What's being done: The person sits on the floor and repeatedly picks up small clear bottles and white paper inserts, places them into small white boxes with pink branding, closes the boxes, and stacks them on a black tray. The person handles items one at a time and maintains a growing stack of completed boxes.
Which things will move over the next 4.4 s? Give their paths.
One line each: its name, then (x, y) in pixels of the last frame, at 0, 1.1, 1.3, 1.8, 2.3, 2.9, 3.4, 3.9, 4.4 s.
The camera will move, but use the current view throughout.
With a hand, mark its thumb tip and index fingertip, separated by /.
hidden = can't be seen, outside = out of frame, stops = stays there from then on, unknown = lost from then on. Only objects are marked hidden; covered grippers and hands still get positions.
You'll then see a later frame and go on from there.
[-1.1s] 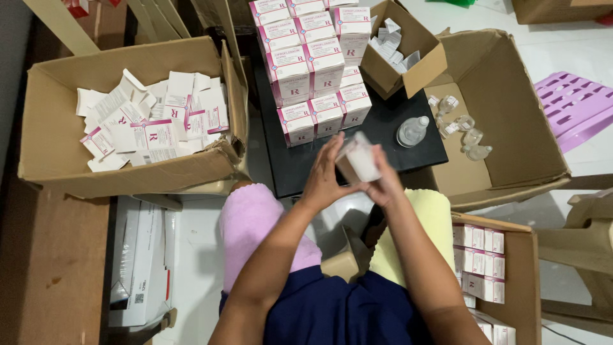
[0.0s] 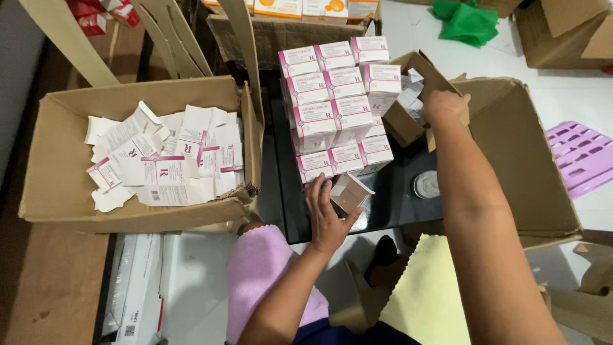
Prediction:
open small white carton: (350, 193) (350, 207) (350, 207) (350, 207) (350, 207) (350, 207) (350, 207) (355, 195) (358, 208)
small clear bottle: (427, 185) (427, 185) (427, 185) (417, 204) (406, 199) (404, 194) (408, 199) (425, 195) (384, 206)
white paper insert: hidden (449, 177) (431, 169) (406, 183) (412, 197) (410, 200) (397, 198) (405, 192) (367, 195)
left hand: (362, 208)/(328, 182) (421, 217)/(414, 180) (414, 204)/(428, 169) (407, 221)/(413, 182) (405, 213)/(398, 177) (402, 211)/(392, 178) (393, 223)/(390, 196) (360, 225)/(339, 195) (357, 226)/(349, 194)
right hand: (434, 106)/(437, 105) (455, 202)/(463, 198) (432, 205)/(434, 190) (426, 212)/(419, 193) (420, 212)/(415, 192) (410, 209)/(415, 192) (391, 206)/(424, 188) (408, 201)/(420, 181) (367, 217)/(392, 186)

